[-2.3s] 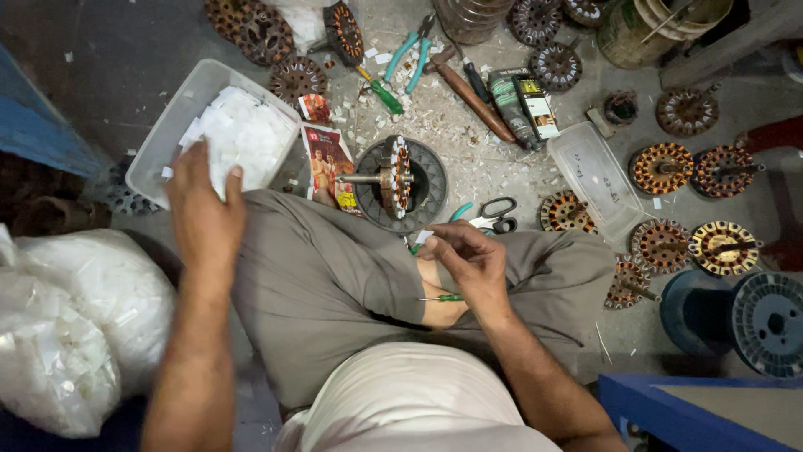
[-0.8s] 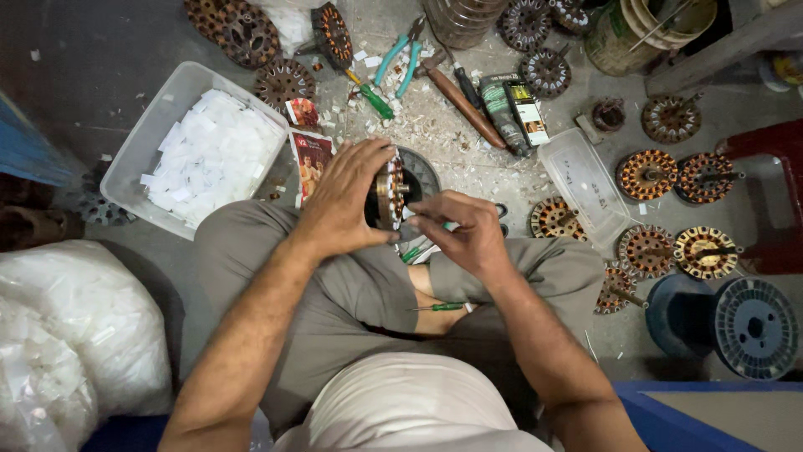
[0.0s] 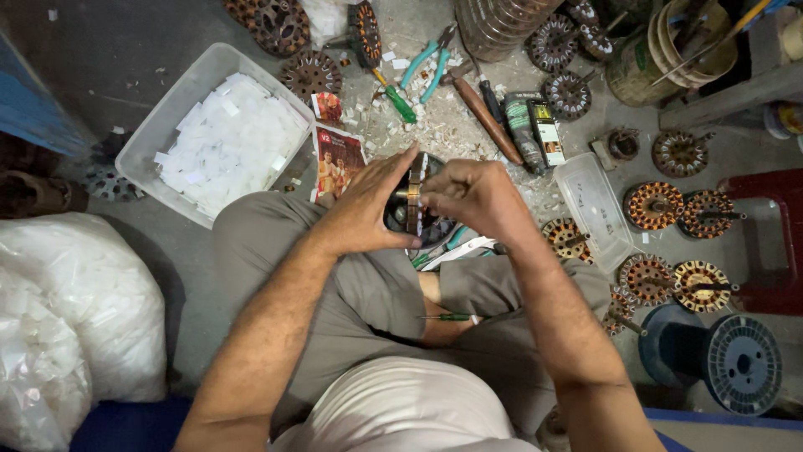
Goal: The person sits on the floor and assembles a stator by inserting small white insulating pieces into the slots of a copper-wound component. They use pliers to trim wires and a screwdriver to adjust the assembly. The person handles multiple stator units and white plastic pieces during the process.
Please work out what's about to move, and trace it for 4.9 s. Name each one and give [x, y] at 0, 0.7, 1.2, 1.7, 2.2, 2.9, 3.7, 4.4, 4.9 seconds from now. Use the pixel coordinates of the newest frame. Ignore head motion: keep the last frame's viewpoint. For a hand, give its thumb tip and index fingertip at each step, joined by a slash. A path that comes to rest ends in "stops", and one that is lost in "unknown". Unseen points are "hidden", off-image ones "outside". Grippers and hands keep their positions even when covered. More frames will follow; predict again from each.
small white insulating piece: [422, 201] [420, 194] [415, 198] [404, 199] hidden hidden hidden hidden hidden
small white insulating piece: hidden hidden hidden hidden hidden hidden hidden [419, 281] [423, 304]
left hand: [415, 248]/[412, 145] [405, 205]/[404, 185] [399, 202]/[400, 194] [392, 203]/[393, 196] [390, 201]/[391, 190] [377, 209]/[366, 181] [245, 150]/[234, 147] [417, 291]/[409, 288] [418, 300]/[417, 297]
right hand: [428, 201]/[429, 193] [432, 203]/[431, 196] [421, 206]/[421, 196] [413, 206]/[415, 198] [414, 209]/[415, 199] [426, 240]/[427, 211] [466, 266]/[466, 250] [430, 287]/[430, 279] [435, 312]/[435, 298]

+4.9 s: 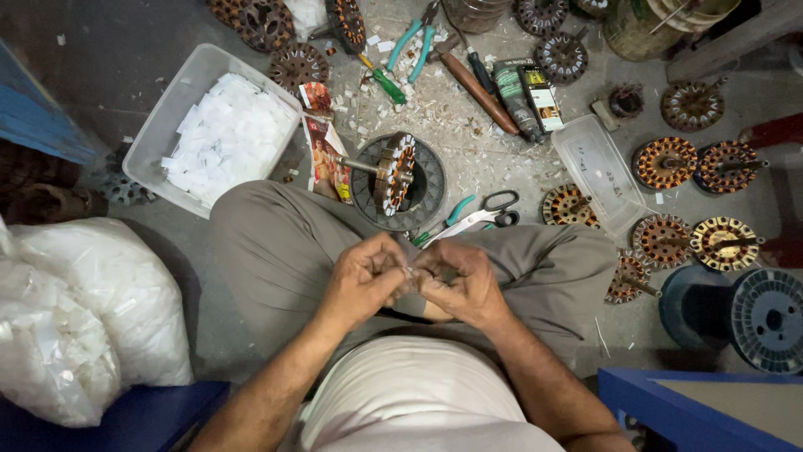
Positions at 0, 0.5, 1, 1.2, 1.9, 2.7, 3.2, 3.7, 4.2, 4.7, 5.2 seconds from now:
copper-wound stator with white slot insulators: [397, 173] [397, 173] [392, 169] [391, 170] [393, 167] [392, 169] [390, 168] [390, 173] [407, 173] [385, 159] [395, 165]
teal-handled needle-nose pliers: [457, 212] hidden hidden hidden hidden hidden hidden hidden [446, 224] [480, 199] [485, 167]
small white insulating piece: [410, 272] [403, 217] [386, 202] [384, 202] [387, 192] [383, 193] [379, 201] hidden hidden hidden hidden
left hand: [405, 269]/[404, 266] [391, 225]/[371, 205] [382, 208]/[368, 193] [382, 208]/[365, 194] [381, 205]/[373, 183] [379, 205]/[372, 186] [377, 206]/[365, 189] [377, 207]/[367, 187] [395, 195]/[390, 179] [387, 160]/[367, 142] [399, 168]/[380, 154]
right hand: [422, 279]/[422, 266] [411, 225]/[414, 211] [395, 200]/[391, 187] [393, 199]/[387, 185] [399, 200]/[399, 190] [391, 195]/[391, 187] [389, 200]/[387, 189] [407, 209]/[397, 195] [453, 231]/[445, 204] [466, 207]/[468, 202] [472, 179]/[474, 195]

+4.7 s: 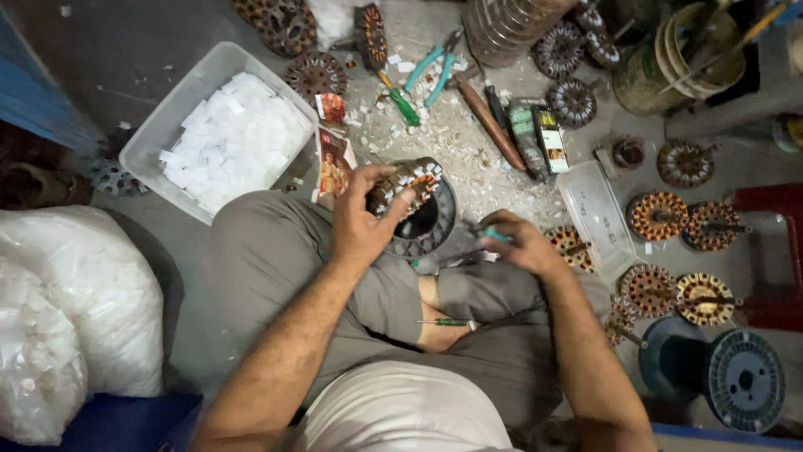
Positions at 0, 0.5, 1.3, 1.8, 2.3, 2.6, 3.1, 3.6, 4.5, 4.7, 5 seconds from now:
copper-wound stator with white slot insulators: [405, 188] [412, 194] [418, 199] [418, 197] [418, 199] [417, 198] stops
teal-handled needle-nose pliers: [487, 234] [492, 200] [463, 243] [457, 241] [459, 245] [462, 246] [466, 192] [454, 179] [457, 167] [523, 155] [504, 214]
left hand: [410, 192]/[391, 170] [420, 201]/[403, 185] [423, 212]/[414, 192] [424, 214]/[413, 195] [423, 216]/[412, 198] [423, 214]/[411, 195] [426, 216]/[410, 192] [426, 210]/[409, 192] [428, 212]/[411, 194] [431, 213]/[416, 188] [424, 206]/[412, 180]
right hand: [476, 243]/[477, 236] [489, 219]/[488, 234] [455, 255]/[472, 277] [451, 256]/[475, 275] [449, 259]/[476, 280] [455, 265]/[469, 280] [493, 196]/[492, 184] [488, 183]/[483, 158] [489, 163]/[482, 140] [539, 167]/[547, 149] [487, 218]/[515, 218]

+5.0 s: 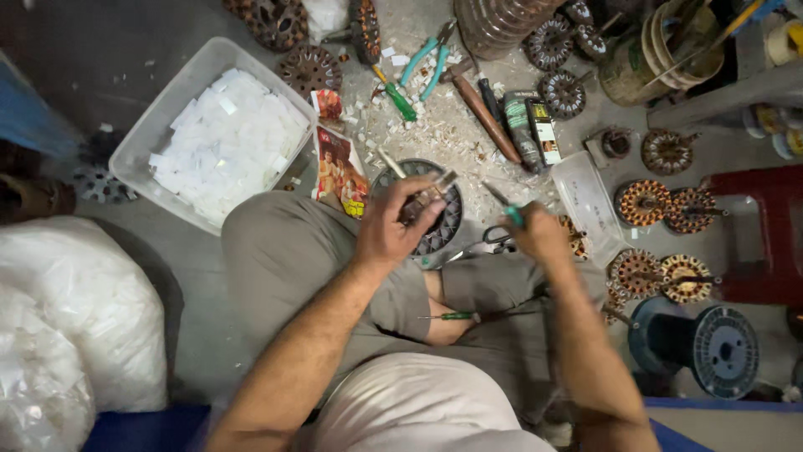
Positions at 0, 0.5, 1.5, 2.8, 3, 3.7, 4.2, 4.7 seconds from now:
copper-wound stator with white slot insulators: [427, 198] [405, 190] [434, 214] [536, 205] stops
copper-wound stator with empty outer slots: [571, 236] [571, 236] [571, 236] [573, 239] [576, 238] [590, 235] [586, 242] [574, 236]
teal-handled needle-nose pliers: [509, 210] [476, 207] stops
clear plastic lid with handwriting: [587, 203] [587, 203] [587, 203] [587, 203] [646, 188] [651, 169] [665, 151] [638, 137]
left hand: [440, 207]/[427, 182] [405, 173]/[406, 157] [515, 202]/[510, 179] [616, 245]/[618, 237] [620, 240]/[616, 234] [642, 230]/[643, 222] [632, 235]/[633, 225] [614, 197]/[612, 195]
right hand: [492, 213]/[518, 212] [476, 225]/[484, 206] [506, 215]/[513, 200] [610, 251]/[616, 230] [626, 242]/[656, 215] [689, 234]/[706, 237] [686, 231]/[679, 224] [667, 220]/[659, 212]

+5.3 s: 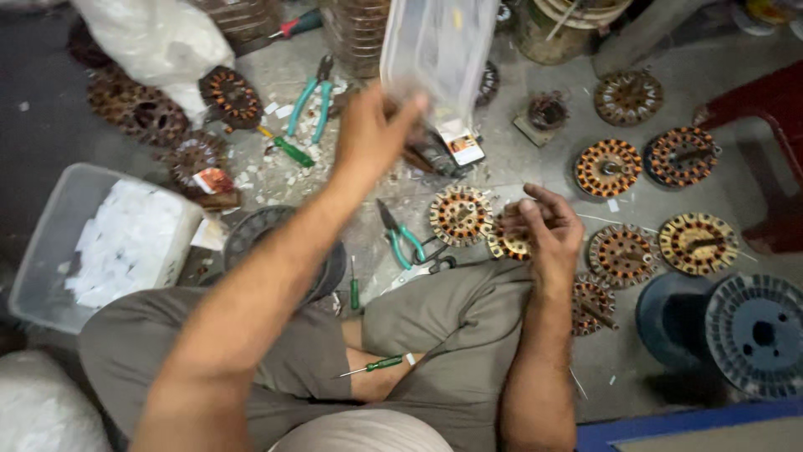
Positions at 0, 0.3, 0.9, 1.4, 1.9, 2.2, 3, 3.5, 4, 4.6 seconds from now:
copper-wound stator with empty outer slots: [511, 235] [511, 235] [521, 232] [490, 231] [279, 279] [283, 267] [294, 262] stops
black plastic spool: [279, 254] [279, 254] [279, 254] [308, 261] [319, 263] stops
right hand: [525, 203]/[526, 188] [534, 201]/[538, 189] [526, 224]/[536, 213] [528, 231]/[539, 218] [243, 278]/[262, 268] [242, 265]/[267, 258] [248, 288]/[234, 268] [189, 274]/[182, 262] [211, 250]/[201, 230] [265, 273]/[260, 252]

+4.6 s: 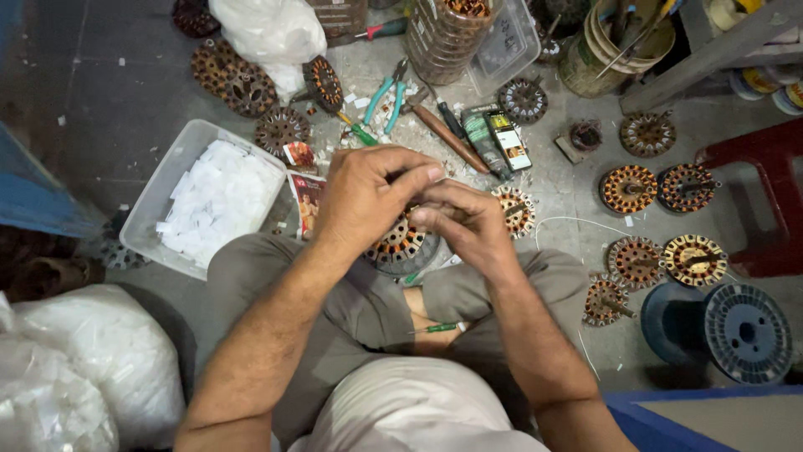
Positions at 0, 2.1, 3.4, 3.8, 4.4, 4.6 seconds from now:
copper-wound stator with empty outer slots: [395, 232] [395, 232] [395, 232] [395, 232] [406, 235] [402, 251]
left hand: [433, 169]/[430, 161] [500, 176]/[502, 178] [421, 223]/[427, 221] [436, 211]/[444, 203] [402, 213]/[399, 199] [405, 197]/[405, 205]
right hand: [421, 217]/[418, 201] [446, 152]/[454, 154] [498, 13]/[496, 12] [434, 240]/[432, 226] [434, 191]/[434, 175] [457, 188]/[465, 168]

